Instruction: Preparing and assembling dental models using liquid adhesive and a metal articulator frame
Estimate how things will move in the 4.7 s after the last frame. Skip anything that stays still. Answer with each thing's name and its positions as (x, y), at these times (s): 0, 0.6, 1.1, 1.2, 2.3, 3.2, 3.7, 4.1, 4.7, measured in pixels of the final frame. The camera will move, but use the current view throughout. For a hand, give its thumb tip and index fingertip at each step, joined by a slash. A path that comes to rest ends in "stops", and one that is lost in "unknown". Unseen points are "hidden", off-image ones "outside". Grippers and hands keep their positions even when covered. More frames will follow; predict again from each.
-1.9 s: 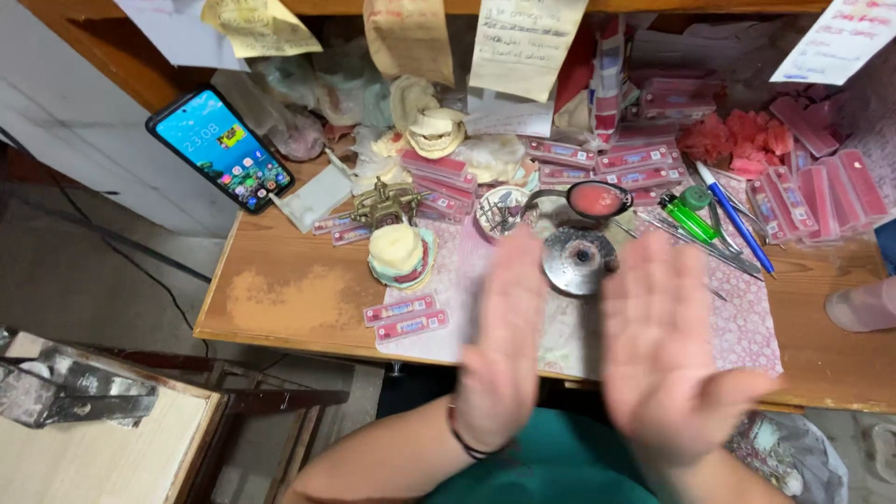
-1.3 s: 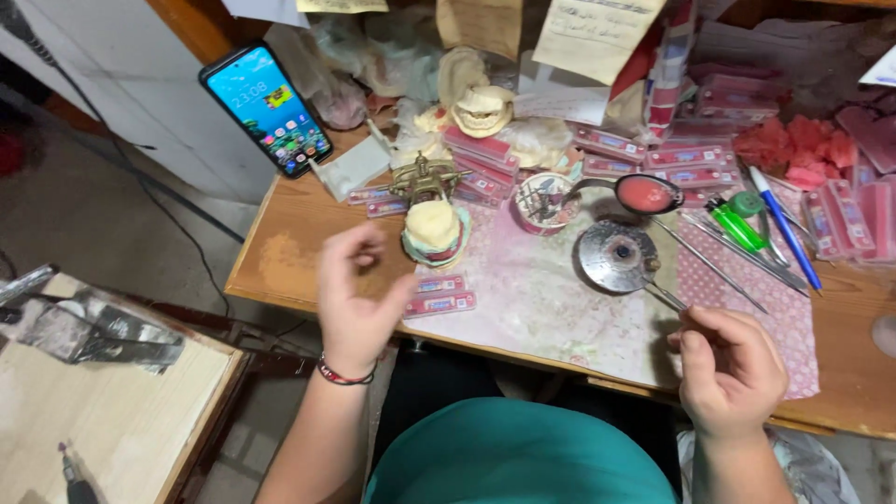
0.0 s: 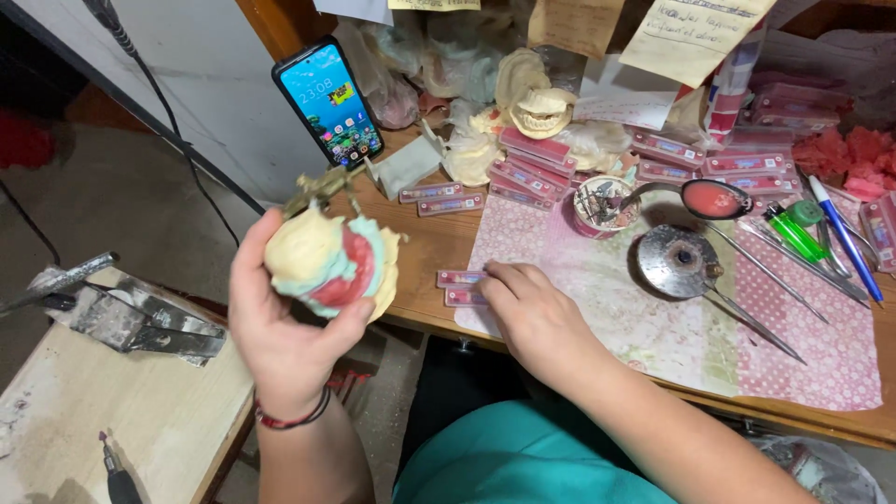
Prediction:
dental model on metal articulator: (329, 256) (256, 282) (301, 292) (337, 282) (578, 278) (578, 279) (582, 280) (582, 278) (600, 292)
mint green dental impression: (372, 252) (301, 283) (351, 296) (383, 286) (584, 309) (584, 304) (582, 305) (582, 304) (601, 320)
pink denture teeth case: (461, 279) (399, 228) (407, 229) stops
pink denture teeth case: (465, 297) (395, 250) (424, 245) stops
thin metal wax spatula: (767, 272) (767, 272) (767, 272) (767, 272) (757, 260) (640, 365) (644, 363) (645, 359) (654, 347)
left hand: (365, 296)/(271, 221) (295, 320)/(183, 255) (337, 341)/(235, 257) (371, 333)/(276, 246) (596, 315)/(565, 237) (598, 312)/(567, 229) (600, 364)/(576, 216) (573, 322)/(583, 215) (612, 326)/(610, 249)
right hand: (497, 311)/(485, 286) (419, 274)/(411, 259) (391, 337)/(392, 335) (416, 352)/(415, 350) (804, 313)/(795, 273) (583, 338)/(637, 319) (583, 334)/(636, 311) (590, 330)/(639, 312) (593, 331)/(651, 291)

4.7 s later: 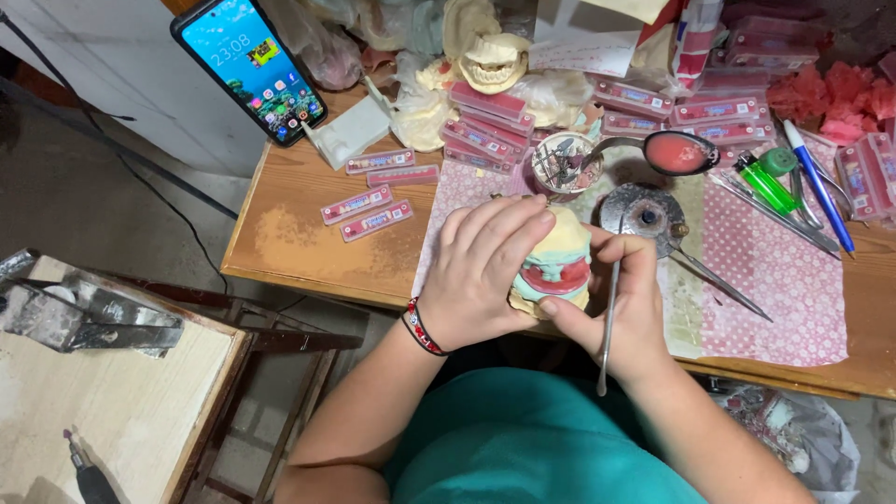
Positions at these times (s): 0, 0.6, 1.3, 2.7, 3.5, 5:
dental model on metal articulator: (552, 263) (553, 277) (544, 285) (296, 321) (389, 294) (564, 262)
mint green dental impression: (553, 293) (549, 312) (544, 324) (343, 334) (414, 322) (560, 298)
thin metal wax spatula: (610, 316) (617, 324) (621, 338) (430, 442) (441, 399) (775, 254)
left hand: (563, 299)/(554, 218) (563, 332)/(559, 244) (553, 360)/(545, 252) (372, 358)/(182, 291) (422, 332)/(326, 257) (584, 308)/(565, 229)
right hand: (547, 304)/(609, 257) (547, 329)/(604, 264) (552, 349)/(607, 276) (381, 427)/(398, 389) (414, 367)/(392, 301) (552, 312)/(605, 235)

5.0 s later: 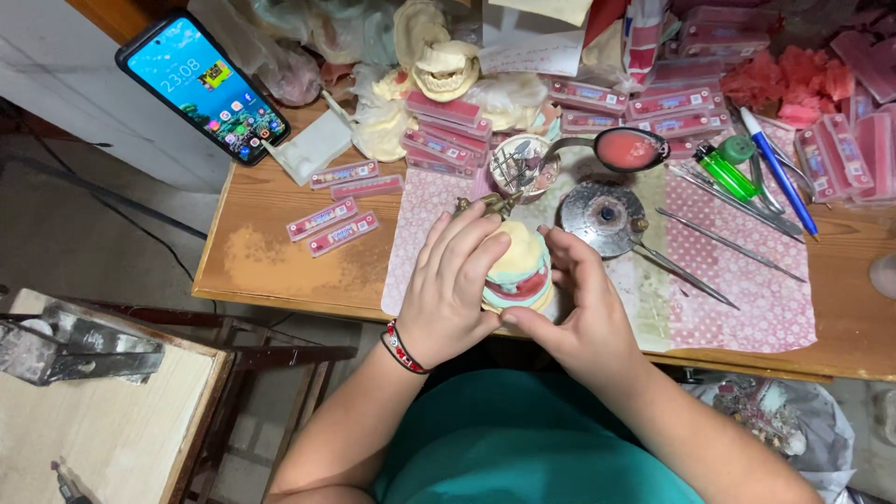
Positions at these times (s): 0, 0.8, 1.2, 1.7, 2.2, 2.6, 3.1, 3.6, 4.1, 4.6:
dental model on metal articulator: (515, 266) (517, 275) (484, 242) (484, 236) (484, 232) (483, 234) (477, 235) (469, 227) (447, 234) (452, 235)
mint green dental impression: (518, 301) (518, 290) (518, 285) (518, 285) (519, 282) (521, 281) (649, 285) (653, 276) (642, 304) (665, 293)
left hand: (535, 311)/(508, 234) (541, 329)/(538, 233) (446, 221)/(470, 172) (444, 226)/(450, 152) (501, 247)/(444, 149) (498, 242)/(441, 150) (458, 209)/(422, 148) (458, 211)/(424, 148) (420, 190)/(396, 165) (431, 192)/(406, 162)
right hand: (510, 315)/(557, 236) (511, 326)/(553, 239) (511, 326)/(545, 236) (500, 325)/(545, 222) (499, 328)/(541, 229) (497, 328)/(542, 229) (686, 303)/(640, 240) (714, 277)/(649, 248) (624, 331)/(646, 312) (716, 103)/(713, 86)

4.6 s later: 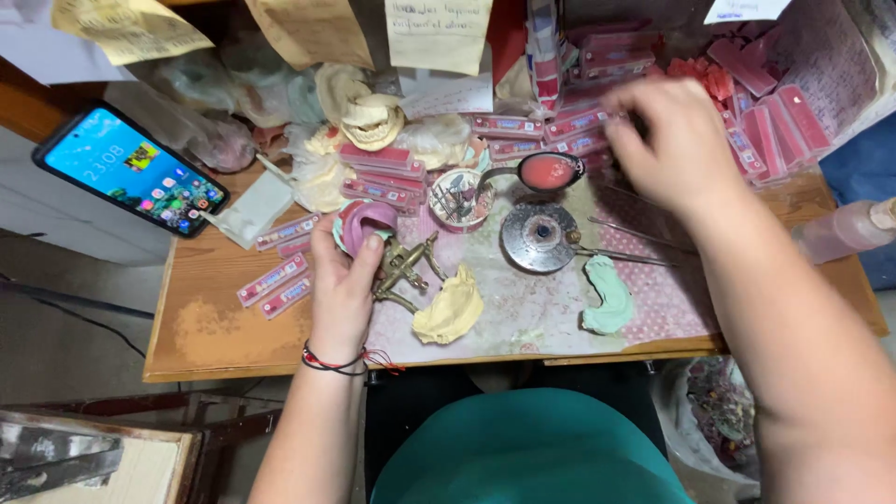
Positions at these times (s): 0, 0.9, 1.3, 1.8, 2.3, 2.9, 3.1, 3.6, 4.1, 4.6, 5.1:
red and black glue box: hidden hidden hidden (587, 425) (544, 396) (567, 413) (564, 405) (529, 440) (323, 310) (311, 314) (311, 314)
yellow glue tube with white cap: hidden hidden hidden hidden hidden hidden hidden (615, 408) (596, 372) (524, 382) (514, 388)
metal cutting pliers: (680, 171) (680, 171) (680, 171) (680, 171) (680, 171) (680, 171) (680, 171) (680, 171) (680, 171) (680, 171) (715, 158)
left hand: (374, 240)/(347, 214) (379, 254)/(305, 214) (374, 279)/(317, 236) (590, 447)/(601, 367) (540, 404)/(538, 341) (548, 400)/(568, 344) (552, 401)/(561, 339) (549, 443)/(529, 374) (321, 332)/(318, 323) (526, 400)/(514, 378) (517, 404)/(507, 382)
right hand: (613, 123)/(609, 108) (600, 34)/(601, 5) (592, 21)/(594, 25) (627, 454)/(603, 431) (541, 417)/(529, 405) (555, 445)/(532, 436) (560, 433)/(540, 419) (639, 403)/(595, 389) (610, 391)/(602, 366) (592, 326)/(575, 300) (694, 195)/(693, 189)

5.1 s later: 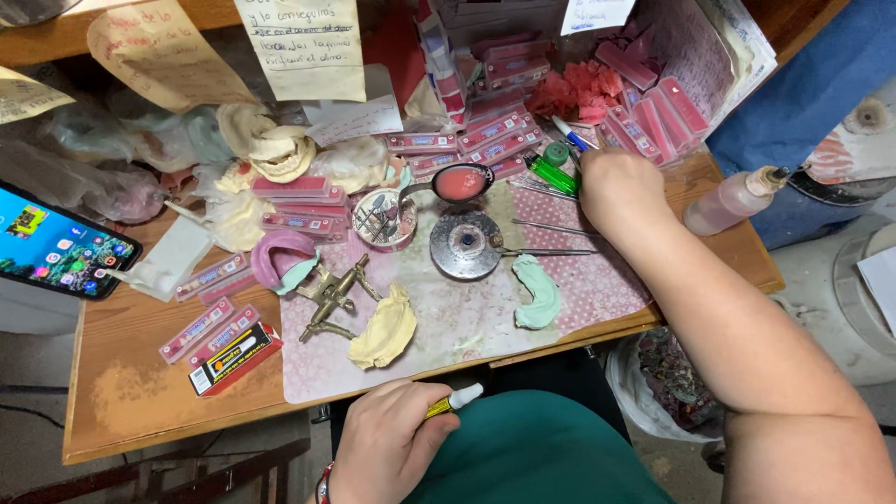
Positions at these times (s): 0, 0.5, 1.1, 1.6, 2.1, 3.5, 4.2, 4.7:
yellow glue tube with white cap: (452, 402) (450, 384) (556, 329) (578, 347) (571, 343) (521, 304) (545, 328) (542, 332)
metal cutting pliers: (614, 152) (645, 132) (627, 270) (639, 305) (616, 310) (619, 268) (595, 352) (589, 346)
left hand: (455, 417)/(447, 396) (447, 400)/(451, 377) (545, 348)/(534, 328) (578, 365)/(556, 356) (562, 363)/(540, 368) (519, 317)/(522, 311) (544, 337)/(533, 308) (545, 345)/(523, 334)
right hand: (604, 187)/(602, 181) (647, 159)/(647, 167) (603, 316)/(576, 315) (605, 334)/(587, 334) (591, 340)/(576, 329) (625, 303)/(592, 287) (620, 396)/(552, 342) (616, 371)/(571, 363)

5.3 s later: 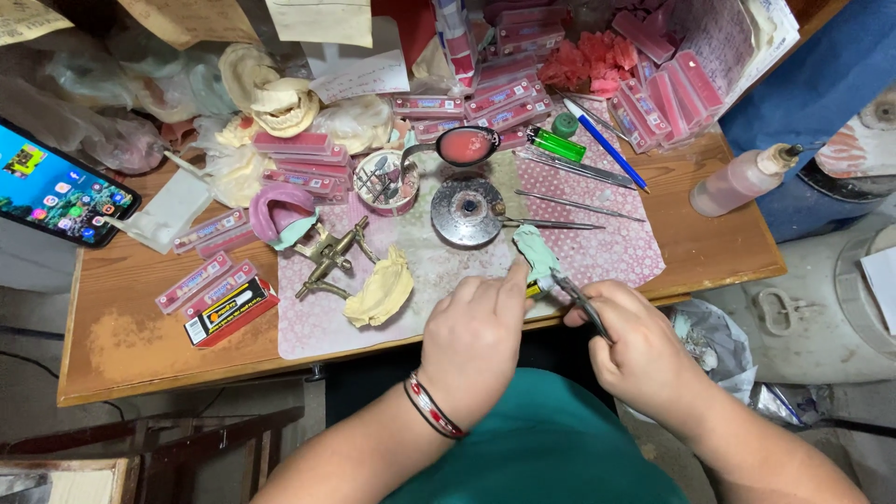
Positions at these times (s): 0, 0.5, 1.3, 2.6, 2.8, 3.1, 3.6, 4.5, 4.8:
yellow glue tube with white cap: (536, 288) (530, 291) (528, 387) (356, 444) (349, 468) (318, 470) (317, 414) (340, 403) (343, 380)
metal cutting pliers: (582, 305) (571, 315) (591, 341) (501, 300) stops
left hand: (531, 299)/(521, 260) (538, 300)/(501, 300) (537, 406)/(516, 413) (318, 476)/(329, 441) (294, 491)/(308, 454) (280, 502)/(261, 502) (288, 436)/(274, 398) (322, 421)/(292, 405) (327, 366)/(316, 401)
right hand: (611, 335)/(571, 318) (597, 348)/(567, 330) (615, 331)/(581, 306) (384, 429)/(381, 432) (366, 446)/(378, 479) (333, 467)/(352, 479) (336, 411)/(336, 434) (357, 397)/(354, 421) (340, 398)/(343, 363)

